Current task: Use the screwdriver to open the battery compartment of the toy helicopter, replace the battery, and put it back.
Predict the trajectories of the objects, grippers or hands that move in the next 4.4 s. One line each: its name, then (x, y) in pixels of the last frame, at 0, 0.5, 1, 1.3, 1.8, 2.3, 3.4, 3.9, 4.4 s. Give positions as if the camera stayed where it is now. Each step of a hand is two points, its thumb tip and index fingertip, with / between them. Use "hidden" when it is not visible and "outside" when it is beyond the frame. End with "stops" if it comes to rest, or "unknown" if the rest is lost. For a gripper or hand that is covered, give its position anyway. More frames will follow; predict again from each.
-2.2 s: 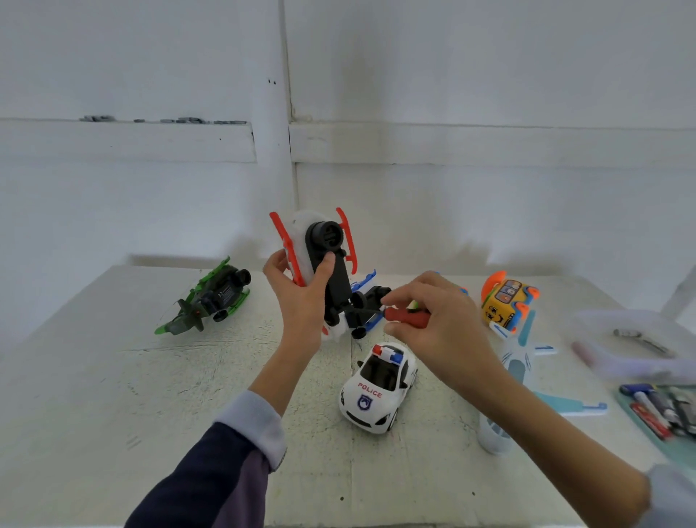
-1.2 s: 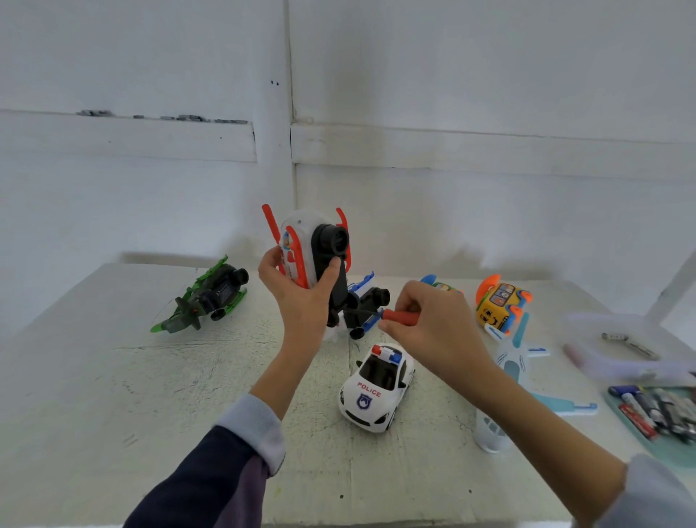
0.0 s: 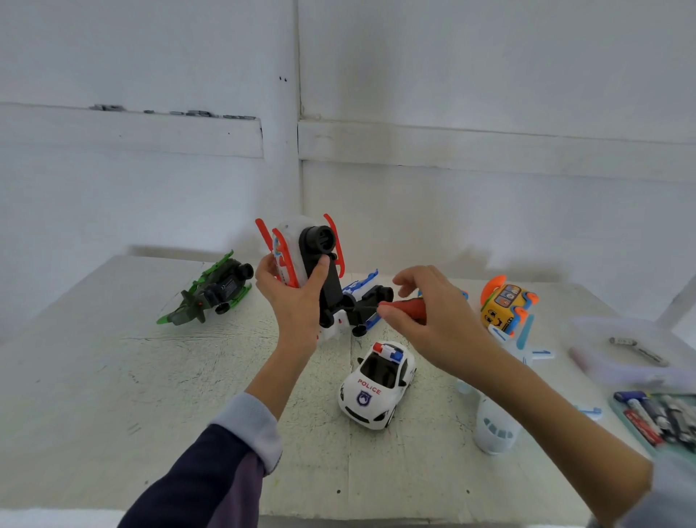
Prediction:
white toy helicopter with red skids: (307, 265) (311, 270) (319, 270) (321, 271) (318, 277) (328, 282) (335, 277) (346, 282) (346, 281)
red-handled screwdriver: (396, 309) (394, 314) (396, 322) (398, 311) (395, 313) (405, 315) (418, 317) (428, 315) (430, 314)
left hand: (323, 257)/(277, 251) (316, 253)/(297, 250) (327, 256)/(291, 247) (330, 255)/(297, 248) (324, 262)/(295, 253) (321, 259)/(316, 261) (327, 252)/(338, 256) (348, 280)/(349, 266) (345, 273)/(347, 261)
right hand: (382, 299)/(388, 284) (372, 306)/(381, 292) (394, 325)/(383, 301) (391, 316)/(394, 298) (406, 320)/(390, 300) (407, 318)/(393, 301) (435, 315)/(422, 307) (440, 318)/(435, 305) (443, 311)/(432, 305)

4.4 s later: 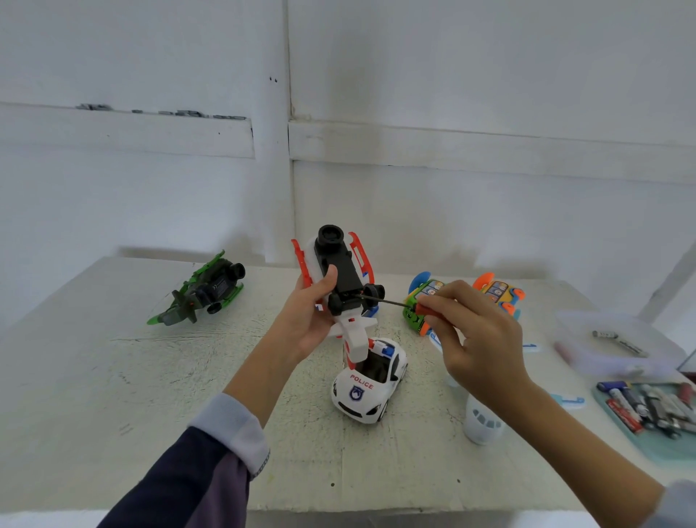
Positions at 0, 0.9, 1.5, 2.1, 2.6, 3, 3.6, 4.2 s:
white toy helicopter with red skids: (338, 278) (339, 280) (349, 297) (359, 303) (407, 278) (507, 254) (612, 261) (623, 271)
red-handled screwdriver: (420, 308) (416, 320) (426, 310) (430, 303) (502, 278) (614, 267) outside outside
green battery: hidden hidden (358, 304) (365, 320) (414, 290) (530, 261) (648, 276) (656, 285)
green battery: hidden hidden (348, 305) (355, 319) (399, 288) (499, 262) (607, 276) (619, 285)
left hand: (337, 270)/(339, 258) (339, 270)/(339, 258) (346, 283)/(356, 277) (359, 283)/(364, 287) (409, 252)/(408, 257) (515, 230)/(508, 230) (636, 245)/(599, 228) (659, 255)/(601, 238)
right hand: (432, 304)/(422, 299) (426, 320)/(421, 309) (434, 313)/(429, 299) (436, 304)/(429, 294) (510, 277)/(500, 271) (623, 269)/(610, 263) outside outside

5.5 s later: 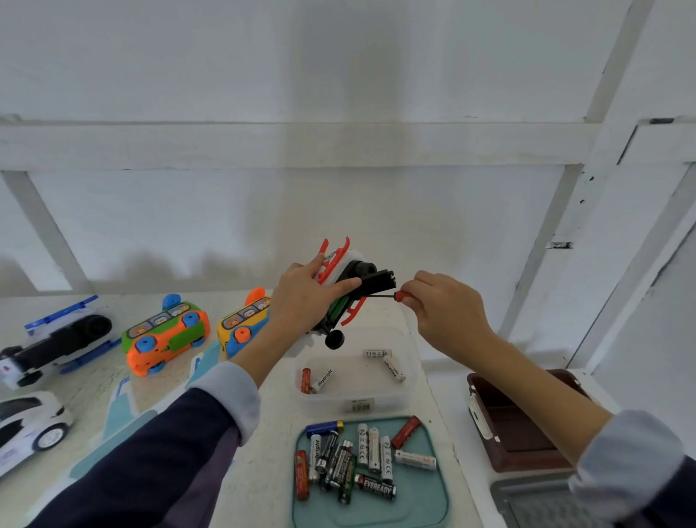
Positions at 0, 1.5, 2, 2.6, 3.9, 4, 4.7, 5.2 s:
white toy helicopter with red skids: (337, 287) (345, 278) (350, 282) (348, 288) (353, 288) (354, 289) (364, 295) (356, 293)
red-handled screwdriver: (400, 296) (409, 276) (406, 274) (414, 301) (401, 284) (402, 283) (411, 290) (408, 292)
green battery: (337, 311) (325, 389) stops
green battery: hidden (342, 280) (345, 285) (344, 308) (366, 360) stops
black Eveready battery: hidden hidden hidden hidden (350, 291) (352, 292) (356, 308) (348, 306)
left hand: (355, 273)/(321, 245) (358, 249)/(352, 258) (363, 258)/(357, 268) (364, 278)/(334, 250) (365, 259)/(359, 271) (366, 260)/(361, 272) (384, 276)/(367, 273) (369, 275)/(354, 268)
right hand: (408, 294)/(408, 301) (417, 278)/(416, 280) (414, 275)/(417, 281) (423, 302)/(422, 307) (426, 313)/(417, 305) (426, 311)/(418, 306) (422, 286)/(420, 294) (418, 295)/(421, 304)

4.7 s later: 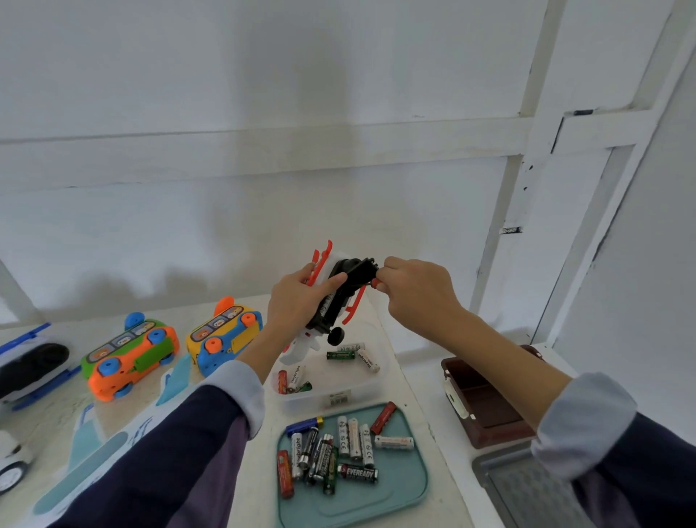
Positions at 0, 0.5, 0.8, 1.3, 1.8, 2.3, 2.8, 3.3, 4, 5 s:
white toy helicopter with red skids: (332, 292) (324, 291) (322, 290) (319, 287) (325, 290) (326, 290) (319, 293) (317, 296) (325, 292) (268, 273)
red-handled screwdriver: (375, 282) (373, 284) (368, 282) (372, 281) (368, 278) (371, 277) (363, 283) (371, 290) (356, 314) (345, 342)
black Eveready battery: (325, 305) (317, 304) (314, 302) (312, 300) (319, 299) (319, 302) (313, 305) (315, 311) (324, 333) hidden
left hand: (349, 271)/(333, 270) (335, 272)/(321, 267) (331, 269)/(314, 263) (335, 267)/(313, 259) (334, 265)/(324, 270) (340, 269)/(312, 255) (329, 272)/(310, 268) (331, 282)/(302, 259) (348, 296)/(312, 255) (289, 286)/(244, 237)
right hand: (385, 276)/(385, 285) (382, 286)/(386, 294) (378, 274)/(376, 281) (375, 269)/(376, 276) (373, 264)/(372, 271) (376, 266)/(373, 270) (386, 306)/(383, 303) (370, 276)/(373, 282) (357, 308)/(357, 310) (348, 338)/(342, 329)

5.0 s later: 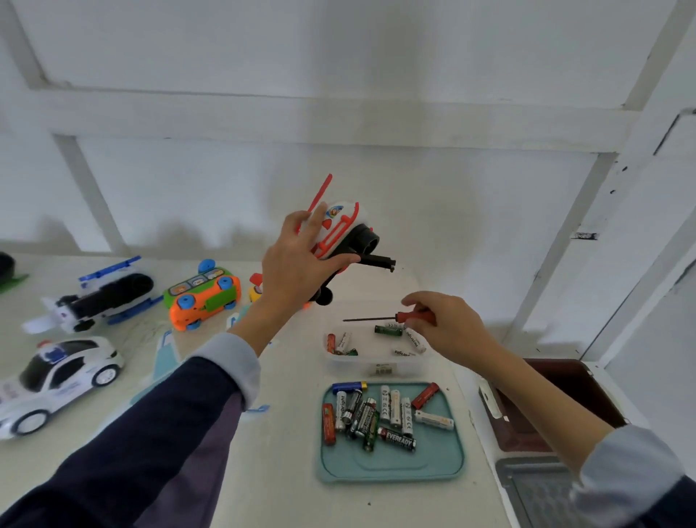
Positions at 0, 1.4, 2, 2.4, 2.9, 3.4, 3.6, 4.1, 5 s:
white toy helicopter with red skids: (339, 240) (314, 299) (325, 291) (342, 282) (351, 282) (359, 285) (359, 287) (356, 291) (348, 309)
red-handled screwdriver: (403, 317) (184, 390) stops
black and silver battery: (365, 418) (365, 418) (385, 349) (357, 288) hidden hidden hidden (357, 301) (343, 317)
left hand: (359, 254)/(321, 202) (328, 273)/(320, 258) (331, 260)/(318, 275) (351, 249)/(349, 269) (361, 251)/(358, 266) (366, 250)/(365, 264) (368, 257)/(366, 268) (362, 261)/(360, 273) (360, 279)/(356, 287)
right hand: (405, 314)/(398, 305) (363, 422)/(355, 384) (363, 358)/(369, 346) (350, 290)/(352, 284) (354, 305)/(358, 301) (363, 301)/(367, 307) (365, 303)/(370, 308) (354, 308)/(389, 278) (362, 315)/(405, 284)

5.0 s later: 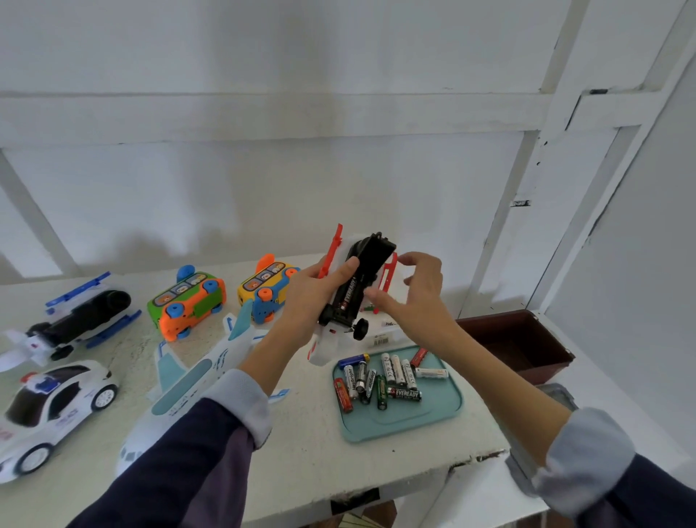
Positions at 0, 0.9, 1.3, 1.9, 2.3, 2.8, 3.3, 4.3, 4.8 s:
white toy helicopter with red skids: (349, 287) (347, 301) (346, 299) (351, 293) (353, 292) (360, 295) (357, 297) (339, 300) (342, 305)
black and silver battery: (347, 295) (344, 306) (341, 308) hidden hidden hidden hidden (337, 309) (335, 314)
black Eveready battery: (405, 393) (386, 339) (376, 312) (372, 308) (369, 306) (365, 303) (362, 304) (344, 309) (345, 315)
left hand: (357, 259)/(353, 268) (348, 274)/(345, 282) (347, 272)/(342, 281) (357, 272)/(354, 281) (361, 269)/(360, 272) (365, 271)/(361, 267) (361, 273)/(358, 269) (344, 274)/(337, 270) (352, 276)/(341, 272)
right hand: (365, 290)/(396, 258) (387, 385)/(393, 379) (383, 301)/(385, 295) (354, 316)/(348, 306) (356, 317)/(355, 308) (353, 318)/(385, 306) (353, 308)/(380, 308) (382, 351)/(387, 356) (370, 404)/(375, 363)

